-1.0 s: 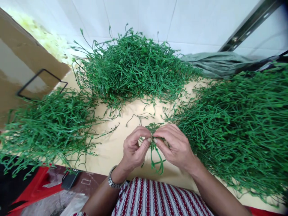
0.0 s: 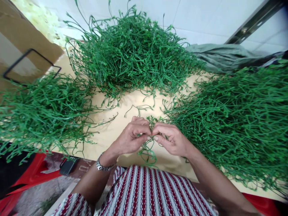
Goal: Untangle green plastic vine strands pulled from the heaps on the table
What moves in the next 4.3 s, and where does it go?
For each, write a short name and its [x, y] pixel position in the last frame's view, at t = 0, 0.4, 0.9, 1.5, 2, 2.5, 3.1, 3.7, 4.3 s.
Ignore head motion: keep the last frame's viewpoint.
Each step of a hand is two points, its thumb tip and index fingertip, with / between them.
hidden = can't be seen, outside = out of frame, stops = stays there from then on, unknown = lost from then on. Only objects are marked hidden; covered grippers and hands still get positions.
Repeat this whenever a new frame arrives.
small tangled bunch of green plastic vine strands: [149, 139] [151, 140] [152, 138] [154, 137] [155, 140] [153, 138] [156, 133] [157, 136] [159, 141]
left hand: [153, 135]/[151, 142] [156, 135]/[151, 142] [155, 138]/[144, 148] [156, 133]/[155, 139] [159, 136]/[154, 143] [158, 138]/[151, 145] [157, 132]/[157, 135] [156, 132]/[156, 138] [162, 137]/[162, 144]
right hand: [154, 137]/[155, 141] [153, 136]/[153, 139] [155, 139]/[156, 147] [158, 134]/[155, 135] [163, 135]/[161, 142] [166, 136]/[167, 142] [195, 118]/[189, 115] [161, 136]/[159, 135] [166, 144]/[171, 153]

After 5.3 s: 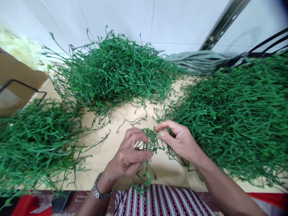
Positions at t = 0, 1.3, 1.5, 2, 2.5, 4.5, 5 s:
left hand: [145, 154]/[154, 161] [151, 146]/[150, 150] [153, 145]/[154, 142] [149, 149]/[153, 153] [153, 146]/[155, 148] unknown
right hand: [158, 134]/[156, 131] [157, 145]/[152, 140] [157, 146]/[155, 144] [164, 149]/[159, 153] [170, 141]/[172, 150] [264, 95]/[272, 76] [283, 91]/[272, 81]

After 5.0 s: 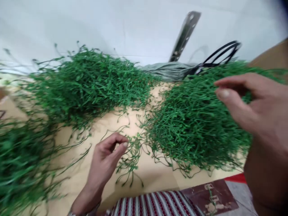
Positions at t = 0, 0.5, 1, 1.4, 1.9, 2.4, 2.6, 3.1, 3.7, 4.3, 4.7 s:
small tangled bunch of green plastic vine strands: [130, 157] [132, 160] [131, 161] [133, 162] [134, 161] [133, 162] [133, 162] [134, 169] [131, 163] [133, 168] [127, 161]
left hand: [127, 144]/[127, 144] [129, 149]/[128, 146] [130, 155]/[131, 149] [133, 159]/[138, 160] [129, 157]/[134, 154] [133, 157]/[132, 160] [135, 160]/[135, 166] [139, 169]/[135, 174] [132, 155]/[133, 158] [138, 163]/[132, 170] [123, 150]/[122, 155]
right hand: [212, 96]/[207, 89] [135, 151]/[132, 150] [137, 156]/[133, 157] [138, 156]/[133, 159] [140, 154]/[138, 155] [136, 162]/[135, 159] [136, 162]/[139, 163] [138, 171]/[143, 175] [131, 159]/[135, 163] [136, 165]/[144, 171] [152, 140]/[152, 146]

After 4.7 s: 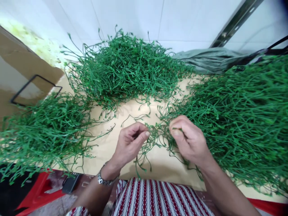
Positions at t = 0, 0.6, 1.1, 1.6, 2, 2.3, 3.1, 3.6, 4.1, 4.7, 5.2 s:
left hand: [146, 132]/[144, 137] [152, 129]/[150, 132] [153, 129]/[150, 131] [149, 115]/[146, 120] [155, 121]/[151, 122] [157, 121]/[156, 123] [149, 118]/[147, 120] [155, 117]/[153, 118] [157, 130]/[155, 126] [160, 147]/[145, 149] [161, 156]/[145, 156]
right hand: [177, 131]/[176, 136] [154, 139]/[151, 135] [154, 140]/[155, 141] [158, 142]/[156, 144] [160, 125]/[156, 128] [154, 130]/[153, 131] [189, 118]/[184, 124] [155, 132]/[152, 129] [157, 130]/[155, 129] [160, 143]/[161, 149] [157, 152]/[163, 157]

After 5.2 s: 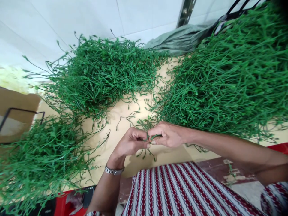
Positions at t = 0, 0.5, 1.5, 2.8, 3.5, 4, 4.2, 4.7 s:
small tangled bunch of green plastic vine strands: [147, 138] [143, 137] [144, 131] [134, 126] [146, 126] [145, 128] [144, 129] [135, 136]
single green plastic vine stem: hidden hidden hidden hidden [128, 106] [133, 107] [135, 107] [107, 121]
left hand: [155, 145]/[142, 150] [145, 127]/[147, 126] [144, 122]/[145, 122] [148, 118]/[139, 122] [138, 112]/[135, 118] unknown
right hand: [152, 143]/[159, 145] [151, 116]/[150, 120] [144, 124]/[147, 129] [146, 118]/[153, 120] [184, 122]/[182, 124] [216, 61]/[218, 57] [235, 47]/[236, 44] [146, 133]/[145, 132]

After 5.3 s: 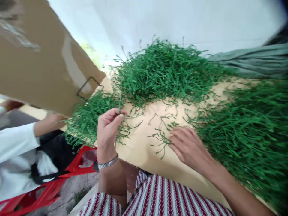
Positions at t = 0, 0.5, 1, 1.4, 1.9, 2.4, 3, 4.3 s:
small tangled bunch of green plastic vine strands: [163, 137] [161, 138] [163, 145] [167, 134] [173, 139] [169, 146] [148, 134] [159, 142]
loose green plastic vine sprig: hidden hidden hidden hidden [195, 119] [180, 119] [182, 118] hidden
left hand: [121, 115]/[122, 112] [97, 109]/[98, 107] [175, 134]/[175, 143] [164, 131]/[162, 130] [158, 136]/[160, 139] [155, 141]/[155, 145] [139, 132]/[139, 137] [165, 121]/[166, 123]
right hand: [172, 142]/[169, 140] [172, 142]/[168, 139] [178, 143]/[175, 142] [191, 143]/[180, 139] [207, 133]/[195, 127] [185, 130]/[180, 128] [193, 120]/[190, 121] [170, 132]/[171, 138]

